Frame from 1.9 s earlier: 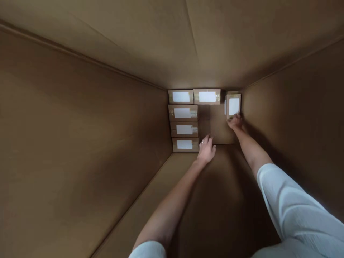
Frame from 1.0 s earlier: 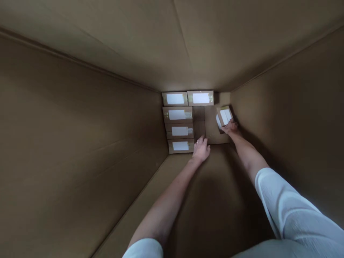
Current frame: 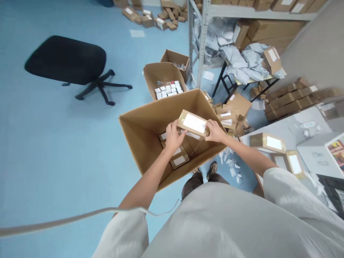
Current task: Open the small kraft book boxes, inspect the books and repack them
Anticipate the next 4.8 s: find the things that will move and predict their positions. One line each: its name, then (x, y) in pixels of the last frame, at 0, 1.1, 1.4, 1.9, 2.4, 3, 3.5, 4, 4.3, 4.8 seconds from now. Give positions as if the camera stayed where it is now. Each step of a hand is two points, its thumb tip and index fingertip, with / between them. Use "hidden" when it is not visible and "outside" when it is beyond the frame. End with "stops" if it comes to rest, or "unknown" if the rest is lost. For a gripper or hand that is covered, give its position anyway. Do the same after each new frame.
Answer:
small kraft box with white labels: (193, 124) (259, 151) (262, 148) (266, 143) (270, 143) (277, 140) (284, 147) (279, 140) (274, 137) (273, 133)
small kraft box with white labels: (269, 143) (269, 143) (269, 143) (280, 137) (285, 142) (289, 148) (296, 158) stops
left hand: (185, 132)/(179, 120) (248, 150)/(248, 142) (254, 148)/(257, 137) (259, 142)/(262, 136) (261, 152)/(265, 139) (267, 145)/(269, 140) (273, 150)/(276, 147) (268, 141)/(269, 136) (260, 140)/(264, 135) (258, 139)/(264, 134)
right hand: (206, 138)/(204, 129) (260, 166)/(263, 159) (266, 156)/(268, 151) (273, 151)/(275, 145) (275, 152)/(277, 149) (278, 158)/(280, 152) (283, 164)/(283, 159) (270, 154)/(270, 148) (263, 151)/(265, 146) (261, 149)/(263, 143)

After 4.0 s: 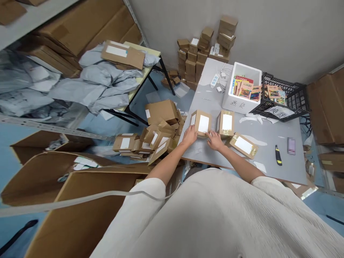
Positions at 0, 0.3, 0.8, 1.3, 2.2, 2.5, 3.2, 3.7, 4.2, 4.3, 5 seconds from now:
small kraft box with white labels: (202, 123) (196, 125) (193, 122) (193, 122) (193, 121) (194, 119) stops
small kraft box with white labels: (226, 123) (226, 123) (226, 123) (226, 123) (213, 121) (212, 122) stops
small kraft box with white labels: (243, 146) (243, 146) (243, 146) (243, 146) (243, 146) (243, 146) (245, 146) (245, 142) (249, 139) (248, 138) (229, 126)
left hand: (197, 132)/(195, 125) (191, 138)/(192, 128) (189, 138)/(191, 127) (212, 137)/(216, 130) (197, 137)/(198, 126) (196, 137)/(199, 127) (215, 139)/(219, 132) (234, 139)/(237, 132) (237, 147)/(239, 140) (237, 148)/(239, 142) (221, 140)/(224, 132)
right hand: (208, 141)/(206, 133) (202, 144)/(201, 136) (199, 143)/(198, 135) (223, 138)/(222, 131) (210, 139)/(208, 128) (210, 141)/(210, 131) (222, 142)/(222, 134) (242, 148)/(242, 141) (251, 140)/(249, 138) (249, 142)/(248, 139) (231, 136)/(230, 128)

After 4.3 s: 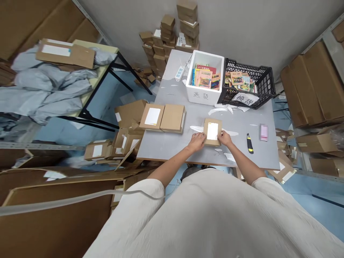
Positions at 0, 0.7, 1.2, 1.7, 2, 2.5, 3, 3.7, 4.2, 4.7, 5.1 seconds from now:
small kraft box with white labels: (213, 132) (192, 121) (197, 122) (219, 129) (222, 131) (221, 132) (221, 135) (220, 139) (221, 135) (223, 131) (221, 135)
left hand: (203, 143)/(207, 136) (186, 136)/(190, 128) (193, 137)/(196, 129) (216, 143)/(219, 136) (219, 144)/(221, 140) (214, 144)/(217, 140) (212, 134)/(211, 125) (210, 130)/(208, 129) (211, 134)/(209, 129) (214, 128)/(211, 122) (211, 136)/(208, 132)
right hand: (219, 135)/(219, 132) (197, 132)/(197, 123) (201, 133)/(201, 126) (224, 139)/(223, 134) (228, 135)/(228, 133) (230, 132)/(232, 130) (231, 134)/(233, 129) (234, 134)/(234, 135) (233, 134)/(233, 133) (234, 130)/(240, 124) (233, 137)/(235, 135)

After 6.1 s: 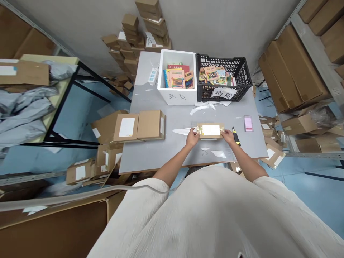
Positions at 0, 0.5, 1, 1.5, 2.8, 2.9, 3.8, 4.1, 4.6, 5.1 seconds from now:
small kraft box with white labels: (210, 131) (207, 130) (195, 126) (197, 128) (203, 132) stops
black and yellow utility knife: (236, 137) (236, 137) (236, 137) (236, 137) (236, 137) (236, 137) (235, 134) (236, 133) (228, 124) (203, 130)
left hand: (198, 133)/(196, 128) (199, 133)/(199, 127) (187, 129)/(189, 124) (189, 129)/(190, 124) (191, 137)/(190, 130) (192, 138)/(191, 130) (199, 143)/(200, 134) stops
right hand: (221, 131)/(222, 131) (221, 127)/(220, 129) (200, 127)/(205, 122) (205, 126)/(204, 125) (212, 135)/(213, 132) (215, 135)/(214, 133) (233, 140)/(234, 137) (234, 138)/(236, 134) (227, 125)/(226, 126) (206, 131)/(204, 130)

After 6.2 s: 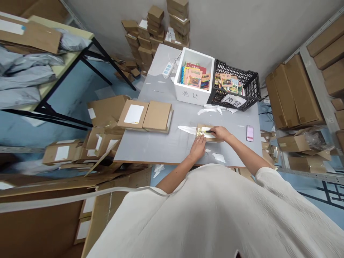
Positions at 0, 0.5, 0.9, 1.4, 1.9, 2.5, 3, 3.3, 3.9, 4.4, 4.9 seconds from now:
black and yellow utility knife: (211, 131) (225, 133) (230, 134) (234, 135) (236, 137) (230, 138) (227, 137) (229, 139) (229, 145) (230, 141) (225, 143)
left hand: (203, 146)/(207, 137) (203, 146)/(206, 137) (203, 147)/(205, 136) (203, 146)/(205, 137) (215, 142)/(216, 135) (207, 144)/(212, 137) (207, 144)/(212, 137) (208, 144)/(212, 137) (208, 144)/(213, 136) (209, 137)/(214, 128) (210, 137)/(214, 129)
right hand: (212, 133)/(210, 133) (225, 134)/(224, 136) (230, 135)/(229, 136) (237, 137)/(234, 137) (236, 139)/(233, 139) (229, 140)/(226, 139) (227, 139)/(225, 140) (228, 141)/(227, 143) (224, 145)/(227, 148) (230, 142)/(227, 141) (225, 146)/(222, 140)

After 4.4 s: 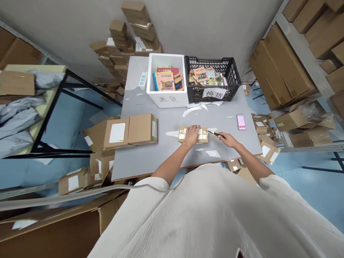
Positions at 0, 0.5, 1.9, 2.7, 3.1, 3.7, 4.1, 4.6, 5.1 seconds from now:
black and yellow utility knife: (217, 135) (214, 138) (206, 132) (212, 131) (209, 134) (213, 131) (211, 132) (216, 133) (213, 136)
left hand: (197, 136)/(200, 126) (198, 136)/(200, 127) (189, 137)/(190, 134) (195, 142)/(201, 130) (197, 141)/(199, 134) (197, 142)/(201, 134) (196, 141)/(200, 134) (196, 134)/(198, 125) (194, 133)/(196, 125)
right hand: (218, 136)/(216, 136) (215, 141)/(212, 135) (204, 134)/(204, 131) (208, 130)/(210, 130) (205, 134)/(208, 135) (212, 132)/(212, 132) (211, 132)/(210, 133) (216, 133)/(216, 135) (213, 138)/(210, 133)

